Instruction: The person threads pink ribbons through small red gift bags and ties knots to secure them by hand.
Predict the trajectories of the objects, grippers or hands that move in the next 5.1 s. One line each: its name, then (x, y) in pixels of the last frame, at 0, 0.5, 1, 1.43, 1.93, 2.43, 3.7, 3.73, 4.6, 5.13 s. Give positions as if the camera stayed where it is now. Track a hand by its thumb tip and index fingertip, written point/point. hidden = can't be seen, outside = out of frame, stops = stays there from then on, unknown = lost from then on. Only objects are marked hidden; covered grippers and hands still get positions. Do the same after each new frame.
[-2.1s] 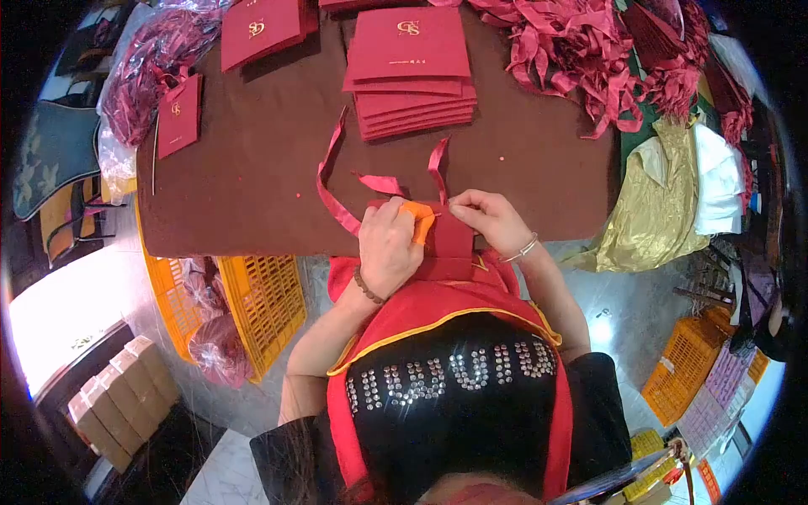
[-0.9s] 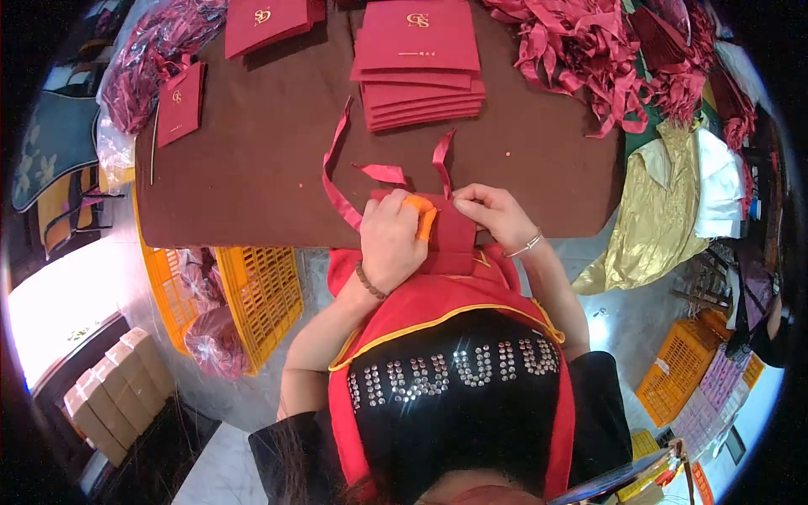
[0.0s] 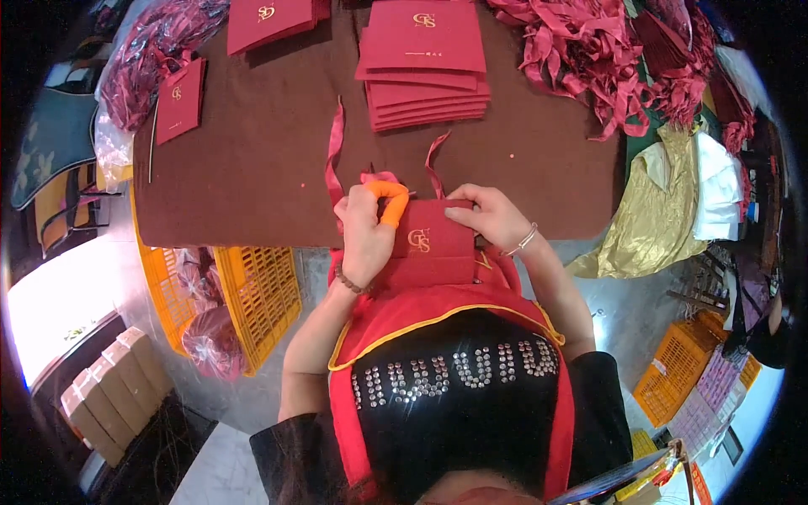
left hand: (402, 202)/(397, 194) (425, 218)/(423, 207) (426, 217)/(426, 209) (416, 209)/(417, 201) (409, 205)/(408, 195) (396, 192)/(393, 185) (418, 216)/(416, 207) (419, 216)/(418, 207) (425, 218)/(425, 210) (424, 214)/(424, 208)
right hand: (447, 214)/(443, 206) (448, 213)/(446, 204) (450, 221)/(447, 209) (455, 214)/(453, 208) (453, 213)/(450, 207) (450, 213)/(448, 207) (456, 209)/(449, 206) (458, 208)/(450, 206) (464, 202)/(451, 207) (464, 199)/(454, 206)

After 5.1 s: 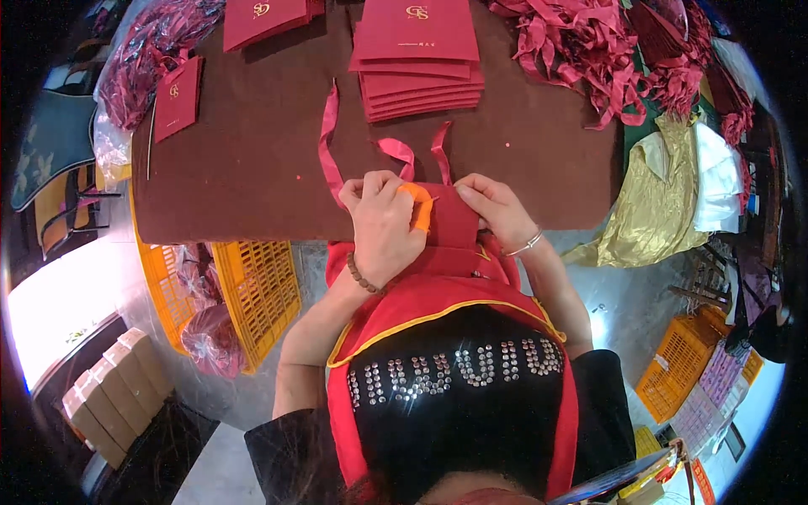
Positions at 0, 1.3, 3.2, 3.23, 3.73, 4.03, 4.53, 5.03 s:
pink satin ribbon: (328, 164) (324, 160) (332, 172) (334, 172) (342, 180) stops
left hand: (420, 205)/(420, 198) (400, 196)/(402, 184) (388, 210)/(385, 201) (391, 213)/(388, 204) (417, 209)/(415, 199) (422, 204)/(418, 197) (423, 200)/(420, 196) (431, 202)/(432, 188)
right hand: (460, 190)/(451, 197) (460, 194)/(454, 195) (444, 201)/(442, 189) (445, 202)/(442, 190) (448, 207)/(441, 191) (445, 206)/(439, 192) (443, 206)/(441, 186) (449, 204)/(450, 181)

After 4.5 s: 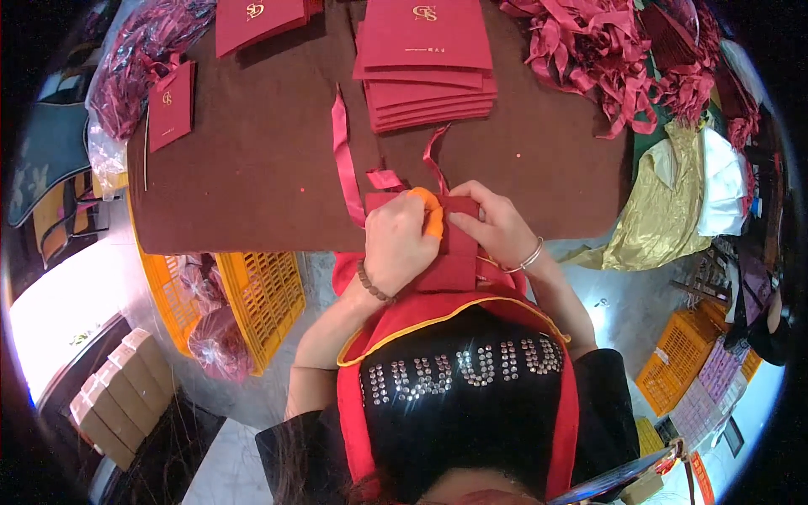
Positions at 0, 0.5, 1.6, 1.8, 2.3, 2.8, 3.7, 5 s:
small red gift bag: (437, 245) (439, 238) (428, 245) (427, 244) (429, 242) (428, 225) (415, 230) (426, 235)
pink satin ribbon: (351, 192) (350, 193) (378, 238) (381, 239) (407, 226) (387, 227) (389, 234) (430, 234)
left hand: (432, 212)/(428, 207) (441, 214)/(441, 201) (441, 206)/(444, 168) (439, 202)/(447, 158) (440, 140)/(427, 103) (331, 166)/(321, 168) (377, 199)/(376, 184) (408, 213)/(404, 206)
right hand: (452, 219)/(450, 197) (458, 216)/(459, 192) (459, 229)/(453, 216) (457, 225)/(453, 212) (459, 225)/(461, 210) (471, 210)/(473, 197) (434, 194)/(429, 178) (431, 199)/(427, 188)

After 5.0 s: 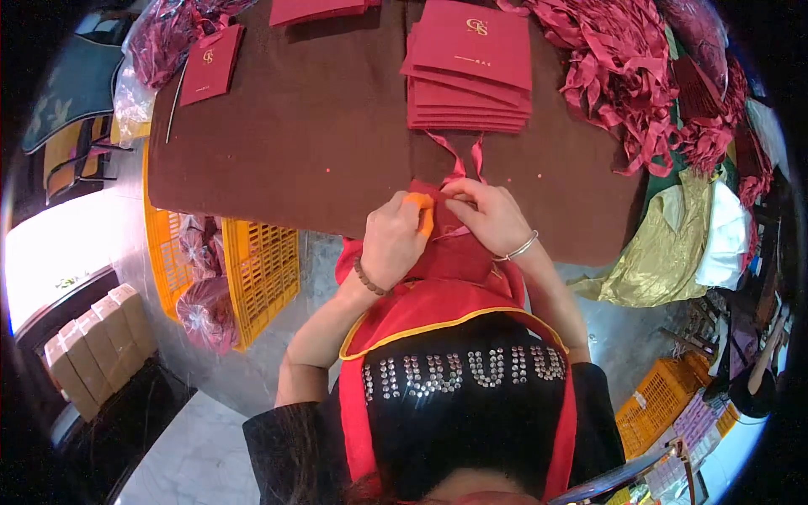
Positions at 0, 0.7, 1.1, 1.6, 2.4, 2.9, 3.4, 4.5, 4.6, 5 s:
small red gift bag: (441, 236) (440, 238) (441, 243) (439, 246) (425, 248) (425, 249) (427, 241) (439, 251) (438, 253) (450, 240)
pink satin ribbon: (444, 235) (437, 249) (442, 253) (439, 254) (431, 265) (421, 272) (432, 246) (437, 250) (440, 229) (454, 212)
left hand: (427, 212)/(425, 204) (427, 221)/(420, 199) (423, 223)/(420, 213) (424, 221)/(426, 202) (414, 237)/(414, 217) (423, 230)/(419, 225) (436, 176)/(434, 171) (438, 141)/(438, 118) (437, 123)/(436, 100) (415, 106)/(409, 73)
right hand: (451, 203)/(448, 191) (452, 214)/(447, 200) (453, 220)/(446, 206) (453, 223)/(451, 210) (446, 245)/(443, 237) (448, 247)/(440, 236) (440, 245)/(437, 238) (459, 265)/(480, 199) (459, 270)/(478, 201) (467, 254)/(496, 187)

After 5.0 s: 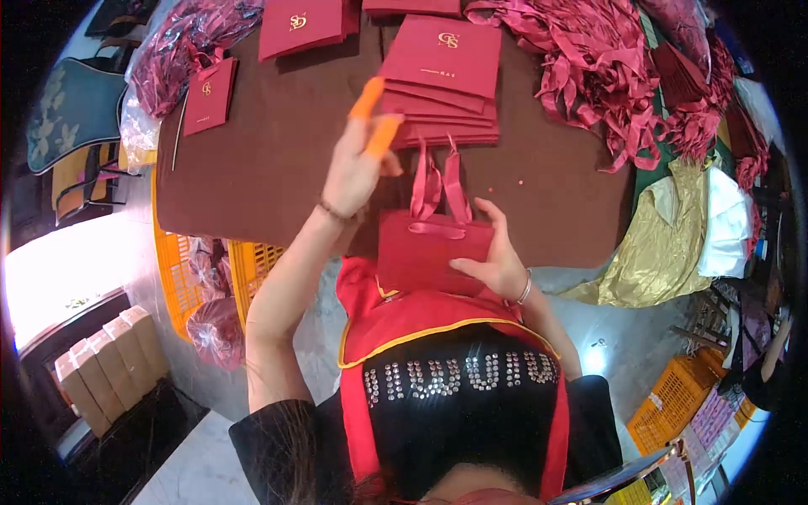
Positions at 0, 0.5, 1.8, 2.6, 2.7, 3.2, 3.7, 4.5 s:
small red gift bag: (433, 252) (424, 232) (194, 105) stops
pink satin ribbon: (431, 225) (449, 174) (195, 69) stops
small red gift bag: (443, 53) (443, 53) (443, 53) (452, 44) (447, 47) (454, 55) (517, 194) (492, 204)
left hand: (388, 128)/(381, 97) (390, 232)/(388, 194) (235, 81)/(224, 69) (409, 66)/(385, 49) (407, 74)/(381, 55) (412, 84)/(383, 58) (413, 156)/(399, 96) (422, 138)/(424, 77)
right hand: (453, 265)/(477, 197) (473, 200)/(480, 184) (435, 193)/(432, 181) (469, 89)/(488, 61) (471, 99)/(489, 70) (500, 108)/(528, 84) (537, 179)/(561, 151) (607, 170)/(618, 157)

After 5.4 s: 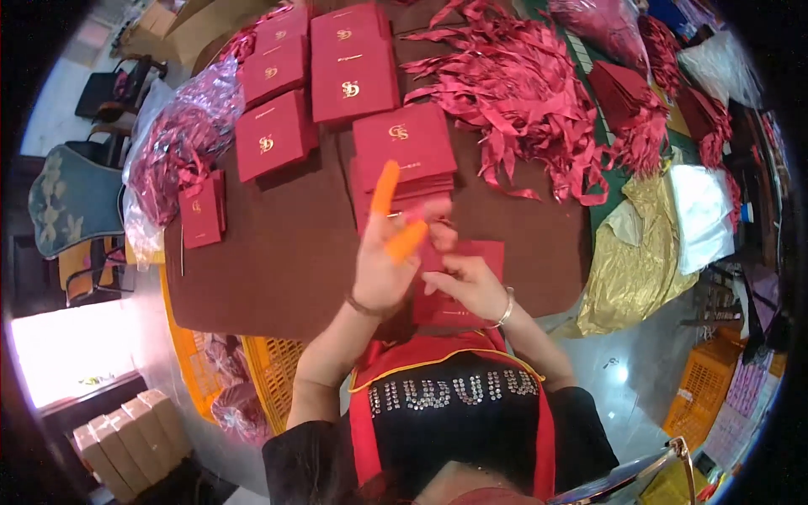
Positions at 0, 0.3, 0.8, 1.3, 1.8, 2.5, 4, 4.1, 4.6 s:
small red gift bag: (460, 284) (460, 284) (460, 284) (460, 284) (460, 284) (458, 282) (427, 313) stops
pink satin ribbon: (432, 242) (386, 256) (378, 270) (374, 294) (367, 298) (353, 286) (342, 293) stops
left hand: (414, 223)/(394, 168) (303, 215)/(302, 188) (298, 265)/(289, 240) (449, 280)/(457, 253) (451, 287)/(448, 248) (423, 279)/(421, 270) (419, 296)/(419, 289) (421, 297)/(421, 291) (428, 299)/(427, 293)
right hand: (427, 284)/(422, 277) (457, 288)/(453, 285) (452, 268)/(456, 265) (479, 261)/(457, 271) (458, 276)/(452, 270) (490, 253)/(499, 228) (460, 288)/(459, 289) stops

